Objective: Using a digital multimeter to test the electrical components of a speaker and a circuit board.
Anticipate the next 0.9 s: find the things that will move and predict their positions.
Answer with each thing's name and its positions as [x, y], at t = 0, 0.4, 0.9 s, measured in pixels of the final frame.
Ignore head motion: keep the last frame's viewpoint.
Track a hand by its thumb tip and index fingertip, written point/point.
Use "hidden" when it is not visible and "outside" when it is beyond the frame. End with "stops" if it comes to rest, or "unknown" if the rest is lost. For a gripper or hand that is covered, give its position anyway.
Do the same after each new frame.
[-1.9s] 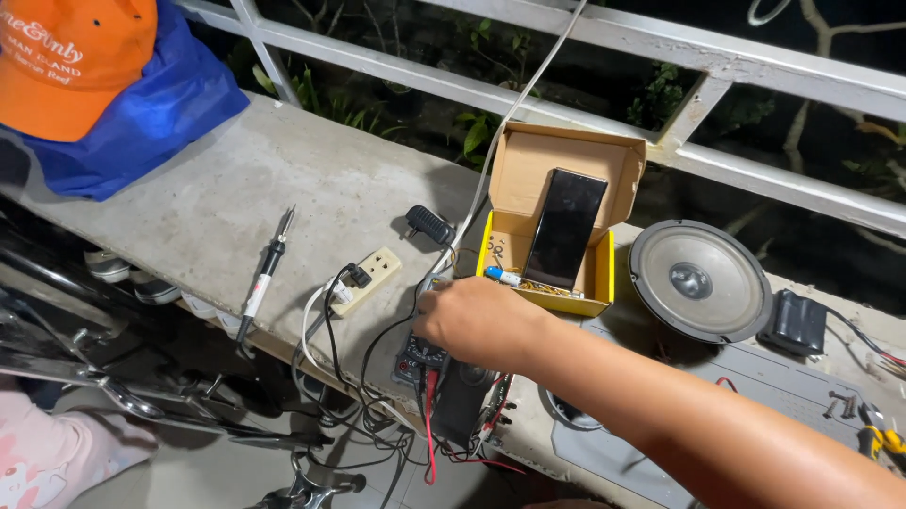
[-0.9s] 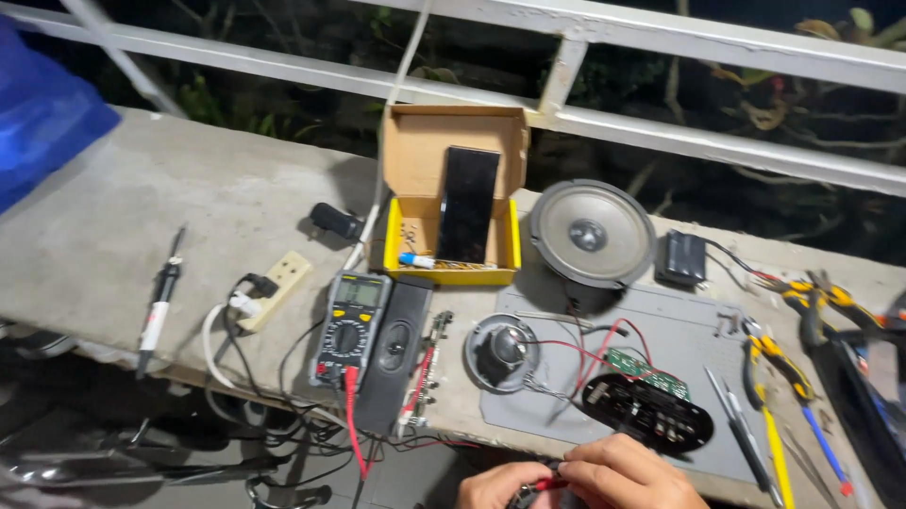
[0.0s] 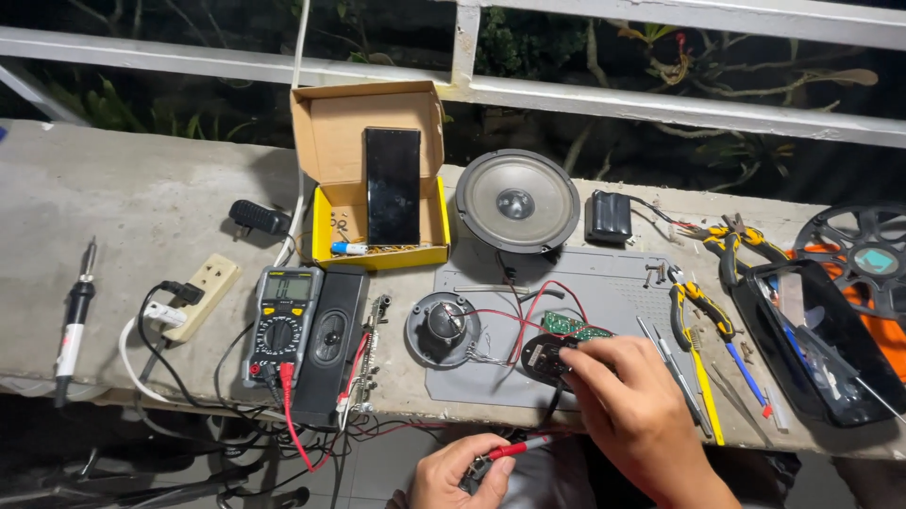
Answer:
green circuit board with black oval panel: [563, 352] [543, 351] [540, 357]
right hand: [576, 372]/[568, 351] [560, 351]/[562, 336] [567, 350]/[564, 333]

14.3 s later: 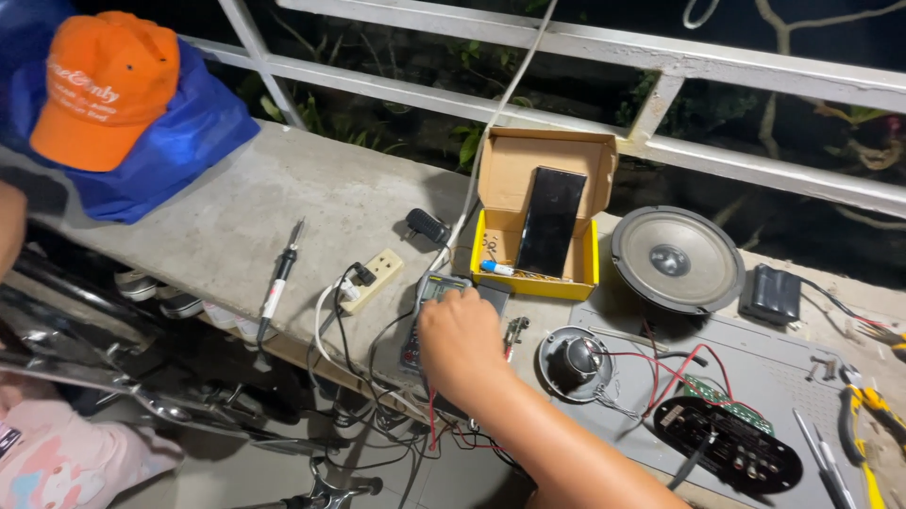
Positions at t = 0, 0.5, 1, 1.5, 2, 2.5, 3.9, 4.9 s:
right hand: [432, 329]/[435, 328] [426, 331]/[425, 336] outside outside outside outside outside [778, 493]/[788, 457]

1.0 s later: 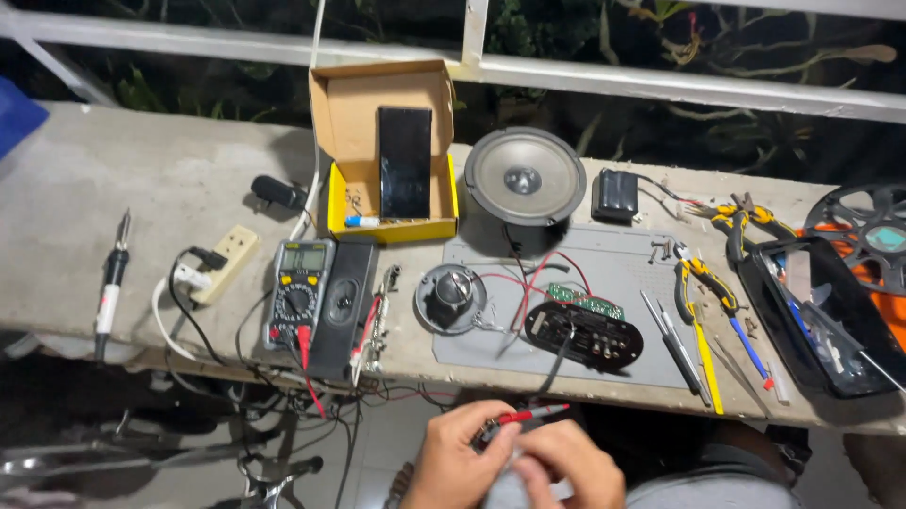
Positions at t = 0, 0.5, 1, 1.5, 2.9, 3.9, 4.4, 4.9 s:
green circuit board with black oval panel: [583, 329] [583, 329] [583, 329] [583, 329] [583, 329] [583, 329] [584, 359] [580, 367]
red and black multimeter test probes: [521, 416] [552, 444] [550, 440] [552, 439] [624, 457] hidden hidden hidden
left hand: [513, 430]/[516, 415] [563, 451]/[563, 436] [564, 449]/[557, 430] [562, 452]/[560, 433] [460, 402]/[460, 356] [539, 405]/[519, 440] [558, 393]/[548, 396] [546, 404]/[541, 401]
right hand: [520, 455]/[514, 442] [578, 451]/[564, 428] [573, 444]/[561, 428] [575, 449]/[563, 431] [613, 475]/[593, 433] [635, 360]/[640, 328] [643, 409]/[628, 397] [635, 410]/[636, 405]

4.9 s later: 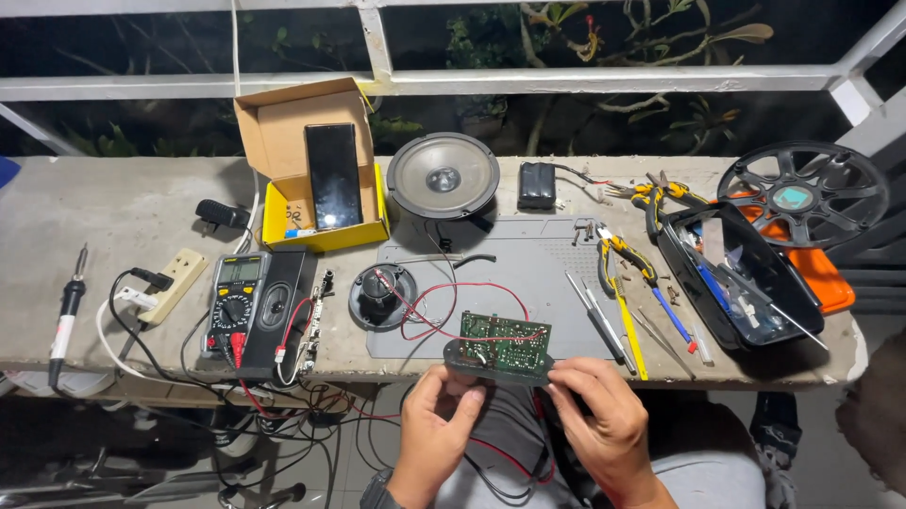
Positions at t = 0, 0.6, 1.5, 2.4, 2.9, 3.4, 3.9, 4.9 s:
green circuit board with black oval panel: [504, 351] [506, 346] [508, 341] [511, 340] [512, 339] [512, 342] [512, 345] [511, 333]
left hand: [476, 390]/[472, 388] [473, 383]/[472, 386] [461, 375]/[459, 367] [466, 374]/[460, 368] [466, 374]/[460, 367] [467, 377]/[459, 370] [467, 379]/[458, 371] [466, 368]/[460, 365]
right hand: [553, 384]/[551, 378] [561, 364]/[559, 355] [567, 358]/[564, 340] [573, 352]/[564, 335] stops

